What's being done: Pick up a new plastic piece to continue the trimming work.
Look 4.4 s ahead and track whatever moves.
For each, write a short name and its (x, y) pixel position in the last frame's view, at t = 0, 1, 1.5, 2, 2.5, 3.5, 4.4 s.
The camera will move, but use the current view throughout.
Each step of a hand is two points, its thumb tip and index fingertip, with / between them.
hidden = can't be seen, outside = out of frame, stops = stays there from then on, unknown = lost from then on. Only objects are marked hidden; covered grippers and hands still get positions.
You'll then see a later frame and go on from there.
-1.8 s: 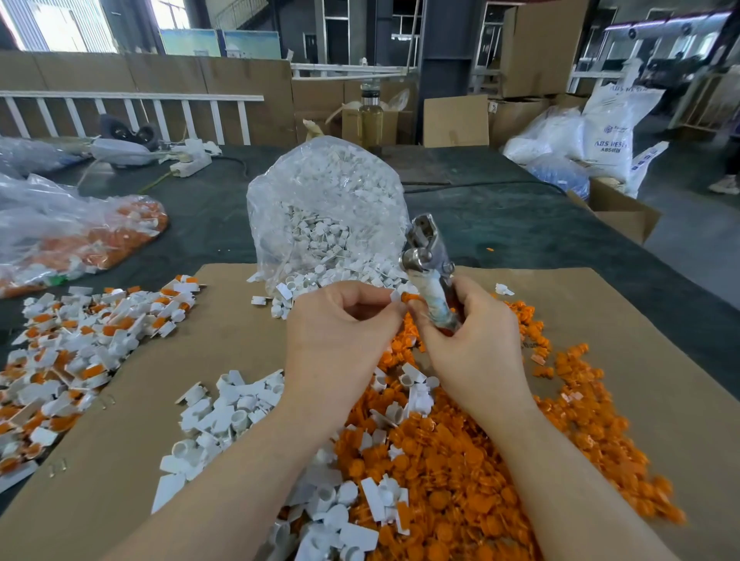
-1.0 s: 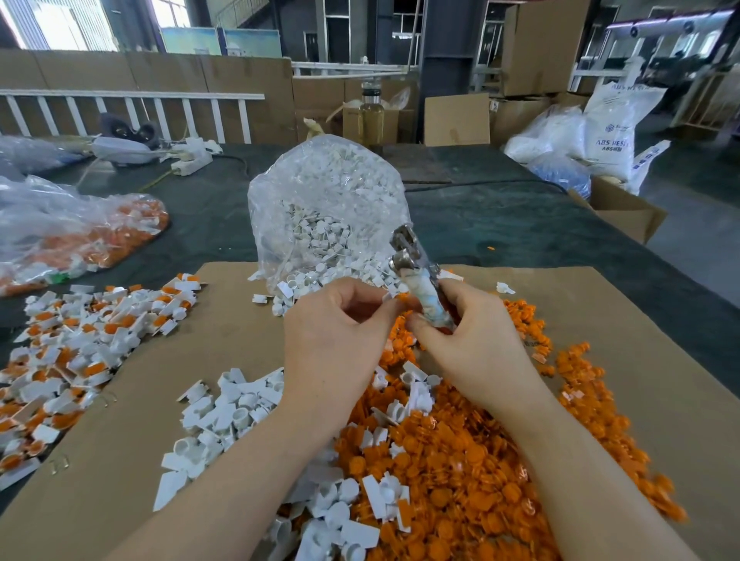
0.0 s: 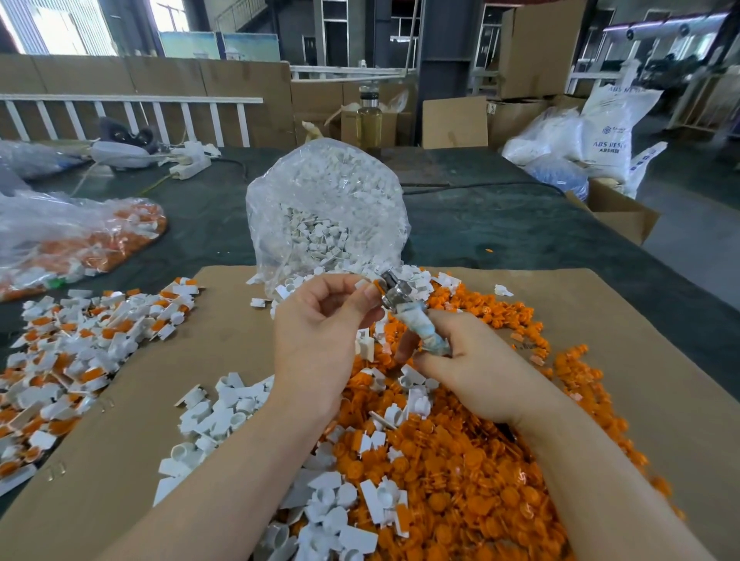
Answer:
metal pliers with taped handle: (413, 311) (447, 311) (434, 345) (435, 348) (450, 283) (437, 274) (426, 279)
white and orange plastic piece: (370, 286) (168, 294) (191, 332) stops
white and orange plastic piece: hidden hidden hidden (357, 340) (358, 308) (395, 305) (389, 303)
left hand: (375, 285)/(371, 284) (216, 364)/(193, 339) (378, 331)/(374, 319) (357, 329)/(361, 330) (364, 310)/(358, 305) (403, 305)/(403, 306) (392, 301)/(387, 304)
right hand: (411, 355)/(403, 354) (442, 338)/(465, 344) (430, 375)/(450, 368) (433, 376)/(439, 359) (421, 317)/(430, 306) (409, 308)/(416, 298) (411, 315)/(403, 295)

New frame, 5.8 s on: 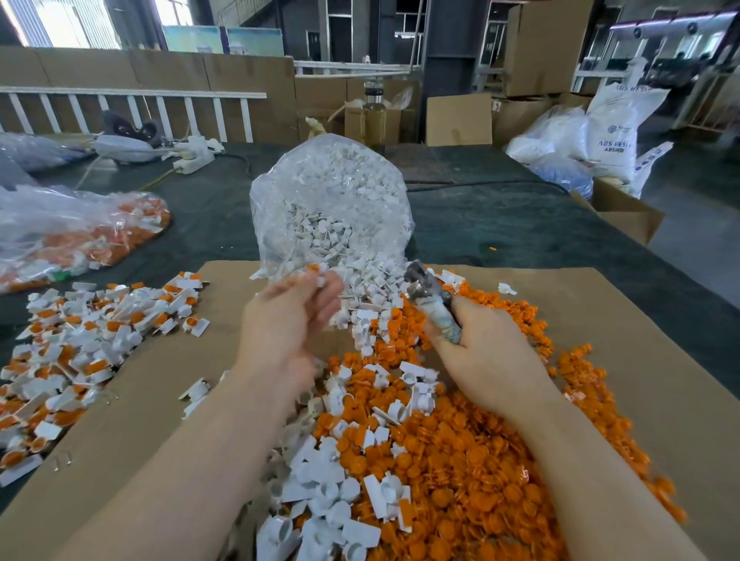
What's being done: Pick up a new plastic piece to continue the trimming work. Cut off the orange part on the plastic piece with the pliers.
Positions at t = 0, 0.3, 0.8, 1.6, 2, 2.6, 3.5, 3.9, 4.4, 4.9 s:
metal pliers with taped handle: (431, 302) (466, 294) (469, 332) (441, 335) (447, 300) (453, 274) (442, 276) (435, 280) (435, 313) (435, 317)
white and orange plastic piece: (316, 273) (192, 302) (191, 307) (188, 319) stops
white and orange plastic piece: hidden hidden hidden (326, 353) (382, 313) (406, 314) (403, 299) (397, 298) stops
left hand: (316, 277)/(321, 273) (177, 305)/(193, 294) (275, 268)/(274, 277) (331, 362)/(320, 359) (394, 319)/(381, 323) (408, 313)/(402, 314) (418, 303)/(404, 309) (404, 296)/(394, 306) (395, 296)/(389, 301) (397, 300)/(392, 303)
right hand: (423, 321)/(436, 333) (464, 313)/(479, 330) (456, 363)/(478, 363) (435, 357)/(449, 345) (435, 324)/(442, 327) (418, 299)/(421, 293) (416, 301)/(423, 301) (412, 303)/(417, 300) (416, 347)/(420, 337) (427, 345)/(422, 354)

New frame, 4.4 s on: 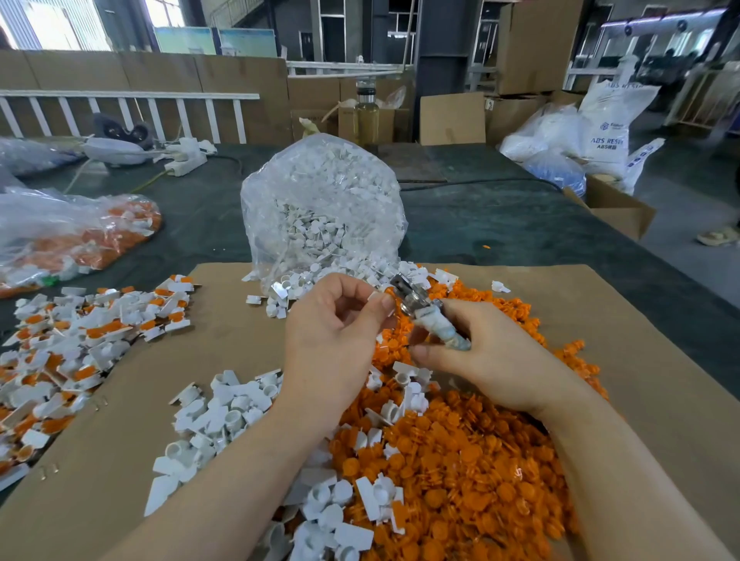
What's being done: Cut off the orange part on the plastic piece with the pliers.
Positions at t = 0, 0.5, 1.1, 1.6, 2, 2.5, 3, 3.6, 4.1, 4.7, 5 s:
metal pliers with taped handle: (427, 312) (426, 316) (445, 304) (439, 322) (400, 338) (398, 343) (413, 340) (442, 281) (438, 276) (435, 278) (431, 278)
white and orange plastic piece: (382, 296) (385, 297) (259, 279) (126, 296) hidden hidden hidden hidden hidden hidden hidden
white and orange plastic piece: hidden hidden hidden hidden hidden hidden (342, 332) (368, 311) (387, 302) (395, 299) (395, 300)
left hand: (386, 296)/(379, 301) (387, 300)/(382, 302) (267, 279)/(274, 283) (181, 340)/(149, 328) (315, 326)/(320, 319) (311, 362)/(319, 351) (349, 331)/(349, 335) (375, 317)/(374, 318) (394, 314)/(388, 312) (400, 306)/(398, 306) (398, 305)/(393, 304)
right hand: (407, 347)/(412, 337) (419, 345)/(414, 354) (433, 325)/(448, 334) (434, 345)/(454, 345) (402, 361)/(401, 340) (398, 364)/(401, 351) (415, 359)/(419, 348) (418, 301)/(429, 310) (410, 297)/(413, 299) (411, 296)/(424, 307) (405, 297)/(419, 308)

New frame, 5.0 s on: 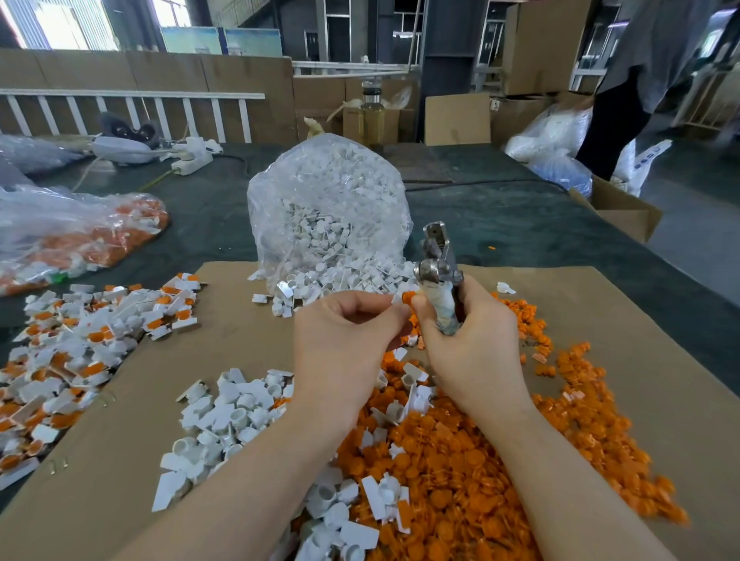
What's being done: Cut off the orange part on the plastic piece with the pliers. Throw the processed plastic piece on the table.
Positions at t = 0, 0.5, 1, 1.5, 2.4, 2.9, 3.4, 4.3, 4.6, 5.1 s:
metal pliers with taped handle: (438, 278) (427, 283) (434, 309) (428, 314) (445, 314) (396, 352) (397, 349) (418, 312) (441, 281) (446, 278)
white and orange plastic piece: (401, 298) (394, 301) (387, 294) (386, 292) hidden hidden hidden hidden hidden hidden
white and orange plastic piece: hidden hidden hidden hidden hidden hidden hidden (334, 337) (377, 300) (398, 297)
left hand: (405, 304)/(400, 302) (399, 298)/(393, 307) (388, 293)/(385, 295) (388, 292)/(387, 294) unknown
right hand: (412, 296)/(426, 307) (407, 302)/(417, 311) (414, 340)/(420, 332) (418, 342)/(416, 352) (435, 330)/(457, 342) (393, 372)/(408, 368) (389, 373)/(406, 362) (403, 333)/(416, 333) (412, 302)/(416, 300) (415, 297)/(428, 301)

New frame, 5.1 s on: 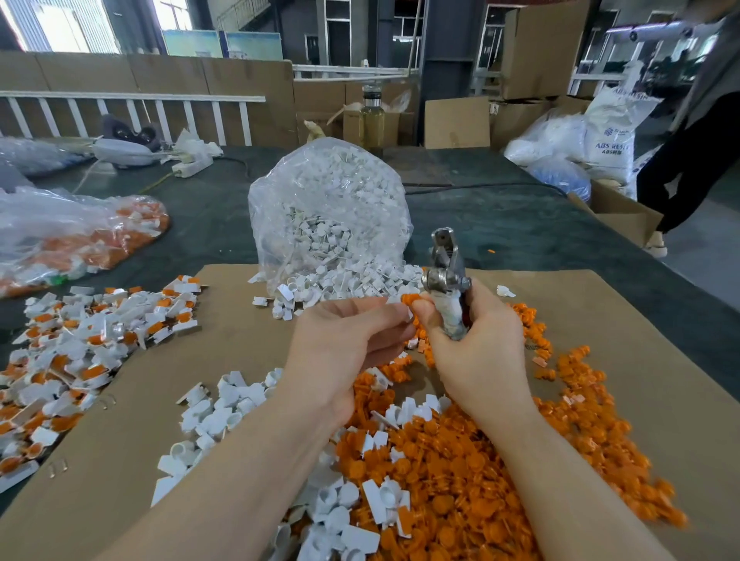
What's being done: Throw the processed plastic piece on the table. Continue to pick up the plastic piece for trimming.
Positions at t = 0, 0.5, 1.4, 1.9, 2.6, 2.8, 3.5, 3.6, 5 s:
metal pliers with taped handle: (446, 282) (445, 281) (434, 314) (443, 294) (442, 291) (445, 311) (427, 322) (426, 319) (393, 353)
left hand: (408, 309)/(404, 308) (410, 307)/(405, 306) (394, 295)/(391, 300) (403, 304)/(396, 312) (402, 307)/(394, 314) (397, 303)/(392, 307) (389, 301)/(388, 302) (390, 302)/(388, 302) (329, 359)/(337, 353)
right hand: (415, 301)/(429, 305) (413, 303)/(428, 309) (416, 348)/(418, 339) (417, 322)/(426, 325) (417, 318)/(423, 318) (424, 346)/(425, 340) (427, 351)/(418, 353) (426, 347)/(421, 349) (387, 374)/(402, 364)

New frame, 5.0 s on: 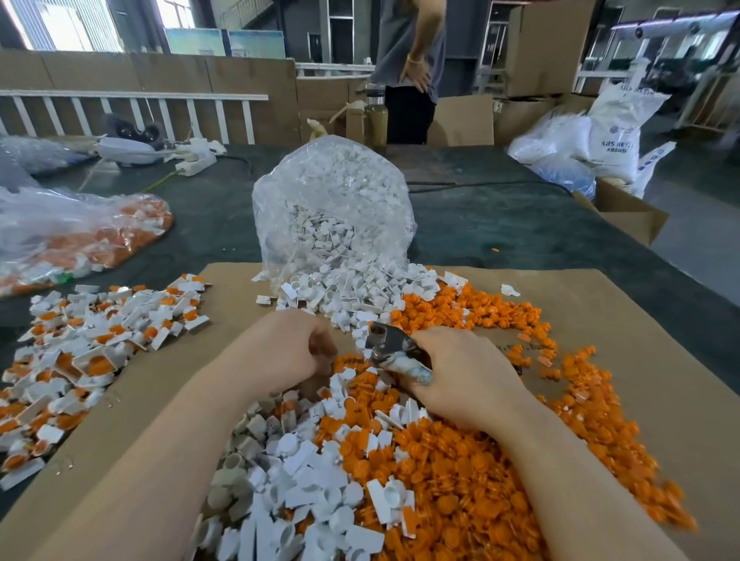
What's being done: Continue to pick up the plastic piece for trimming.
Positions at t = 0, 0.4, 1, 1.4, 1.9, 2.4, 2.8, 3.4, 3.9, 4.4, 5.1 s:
metal pliers with taped handle: (398, 352) (430, 303) (450, 279) (446, 277) (431, 284) (426, 285) (434, 282) (429, 289) (434, 297) (425, 314) (418, 310)
white and orange plastic piece: hidden (351, 313) (384, 299) (385, 306) (396, 307) (399, 308) (396, 303) (395, 304) (386, 296) (386, 292) (378, 284)
left hand: (333, 357)/(341, 351) (353, 294)/(354, 303) (391, 296)/(387, 311) (392, 305)/(385, 307) (398, 313)/(390, 307) (404, 309)/(406, 311) (401, 305)/(400, 302) (401, 305)/(397, 303) (392, 299)/(385, 295) (390, 297)/(387, 292) (376, 289)/(375, 284)
right hand: (392, 372)/(407, 362) (404, 332)/(421, 323) (419, 303)/(426, 287) (416, 301)/(422, 285) (407, 307)/(420, 306) (407, 309)/(419, 309) (410, 310)/(413, 295) (405, 312)/(415, 306) (411, 327)/(411, 318) (405, 346)/(410, 340) (409, 332)/(414, 335)

